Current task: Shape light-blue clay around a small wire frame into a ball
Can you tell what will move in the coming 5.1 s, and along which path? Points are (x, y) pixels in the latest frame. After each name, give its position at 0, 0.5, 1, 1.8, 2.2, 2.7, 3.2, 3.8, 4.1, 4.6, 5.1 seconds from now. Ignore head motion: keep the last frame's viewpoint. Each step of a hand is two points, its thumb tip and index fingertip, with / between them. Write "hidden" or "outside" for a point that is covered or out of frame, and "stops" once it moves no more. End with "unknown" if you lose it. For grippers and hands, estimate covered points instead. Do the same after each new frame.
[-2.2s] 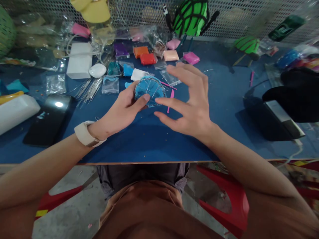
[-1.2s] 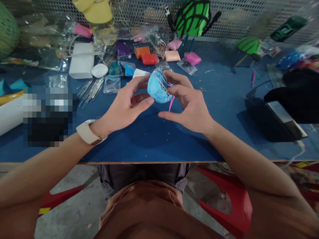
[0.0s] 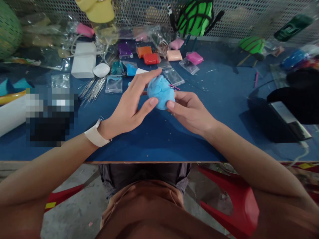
light-blue clay ball on wire frame: (160, 92) (160, 97) (158, 95) (158, 96) (160, 100) (166, 105) (164, 105) (161, 107) (158, 112) stops
left hand: (158, 105)/(167, 71) (159, 111)/(166, 78) (160, 109)/(161, 78) (160, 108)/(160, 81) (162, 112)/(162, 85) (159, 104)/(167, 98) (161, 106)/(165, 99) (164, 103)/(165, 99) (167, 108)/(165, 102) (168, 108)/(167, 104) (167, 111)/(167, 102)
right hand: (165, 105)/(164, 109) (181, 99)/(169, 116) (180, 96)/(165, 109) (187, 86)/(165, 108) (188, 88)/(167, 112) (182, 87)/(170, 108) (177, 92)/(163, 105) (163, 113)/(164, 103) (160, 122)/(164, 116) (160, 123)/(163, 120) (158, 117)/(164, 119)

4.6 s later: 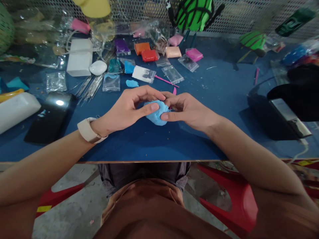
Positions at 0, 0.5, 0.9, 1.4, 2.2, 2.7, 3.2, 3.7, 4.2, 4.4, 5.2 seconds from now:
left hand: (166, 106)/(165, 102) (165, 109)/(165, 100) (165, 118)/(164, 100) (164, 119)/(162, 101) (165, 113)/(163, 105) (164, 110)/(158, 110) (165, 112)/(161, 110) (164, 112)/(162, 108) (164, 121)/(163, 106) (164, 121)/(163, 106) (161, 116)/(162, 105)
right hand: (158, 121)/(162, 119) (156, 116)/(162, 118) (157, 109)/(162, 117) (157, 112)/(158, 116) (157, 116)/(158, 117) (157, 113)/(159, 120) (155, 119)/(163, 122) (156, 112)/(161, 119) (154, 117)/(160, 119) (152, 117)/(159, 119) (155, 118)/(161, 120)

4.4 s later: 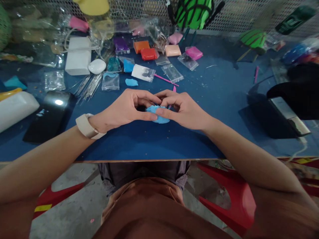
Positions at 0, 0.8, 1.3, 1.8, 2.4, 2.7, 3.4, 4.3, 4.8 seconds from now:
light-blue clay ball on wire frame: (159, 114) (159, 115) (160, 115) (159, 112) (163, 111) (166, 107) (165, 113) (166, 118) (163, 127)
left hand: (164, 120)/(162, 105) (161, 114)/(162, 104) (163, 116)/(161, 109) (161, 107)/(162, 106) (160, 109)/(164, 102) (162, 113)/(163, 98) (160, 116)/(163, 108) (161, 122)/(173, 109) (158, 115)/(169, 112)
right hand: (152, 115)/(158, 118) (155, 117)/(161, 119) (151, 113)/(165, 119) (152, 110)/(165, 117) (157, 104)/(171, 113) (163, 100)/(175, 109) (166, 95)/(162, 109) (166, 104)/(169, 113) (173, 108)/(173, 123)

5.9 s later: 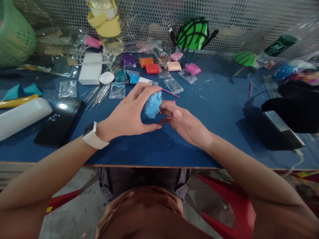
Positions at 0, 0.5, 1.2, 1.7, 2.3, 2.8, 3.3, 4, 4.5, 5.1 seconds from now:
light-blue clay ball on wire frame: (153, 105) (153, 108) (151, 105) (152, 107) (160, 108) (161, 107) (158, 111) (160, 110) (160, 109) (156, 119)
small light-blue clay piece: (137, 93) (137, 93) (137, 93) (137, 93) (137, 93) (137, 93) (137, 93) (137, 93) (137, 92) (156, 103)
left hand: (159, 125)/(163, 89) (162, 124)/(165, 88) (160, 120)/(161, 84) (153, 119)/(158, 92) (160, 120)/(170, 89) (161, 97)/(159, 102) (151, 103)/(155, 106) (131, 97)/(132, 94) (137, 96)/(141, 91) (156, 103)/(156, 99)
right hand: (170, 105)/(154, 111) (164, 110)/(164, 123) (158, 115)/(161, 117) (164, 115)/(163, 118) (166, 100)/(165, 97) (164, 103)/(163, 102) (160, 103)/(163, 105) (165, 103)/(167, 99) (158, 122)/(159, 96) (157, 115)/(159, 93)

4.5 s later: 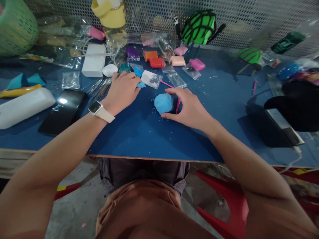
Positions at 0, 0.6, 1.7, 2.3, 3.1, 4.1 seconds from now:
light-blue clay ball on wire frame: (163, 103) (159, 112) (159, 112) (159, 112) (159, 112) (157, 111)
small light-blue clay piece: (141, 85) (162, 94) (153, 80) (166, 93) (151, 83) (142, 85)
left hand: (140, 90)/(144, 85) (160, 96)/(160, 93) (145, 78)/(146, 83) (173, 97)/(164, 86) (155, 83)/(151, 81) (153, 121)/(166, 100)
right hand: (161, 117)/(162, 91) (161, 108)/(164, 86) (212, 67)/(210, 67) (167, 107)/(164, 97) (178, 96)/(171, 96) (180, 88)/(176, 91)

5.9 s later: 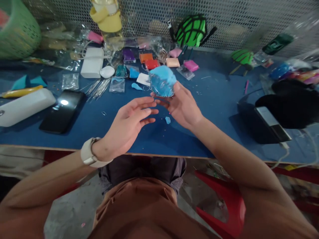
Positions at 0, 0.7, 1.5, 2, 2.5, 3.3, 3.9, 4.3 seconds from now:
light-blue clay ball on wire frame: (162, 81) (175, 70) (172, 74) (174, 74) (169, 73) (168, 77) stops
left hand: (154, 109)/(155, 102) (183, 103)/(183, 85) (179, 95)/(166, 92) (180, 97)/(171, 98) (182, 95)/(160, 105) (178, 92)/(163, 104) (177, 90)/(158, 107) (174, 87)/(161, 105)
right hand: (173, 78)/(160, 82) (185, 84)/(166, 76) (172, 105)/(184, 67) (167, 104)/(185, 63) (174, 97)/(176, 72) (172, 98)/(175, 77) (172, 99)/(175, 78) (167, 107)/(176, 75)

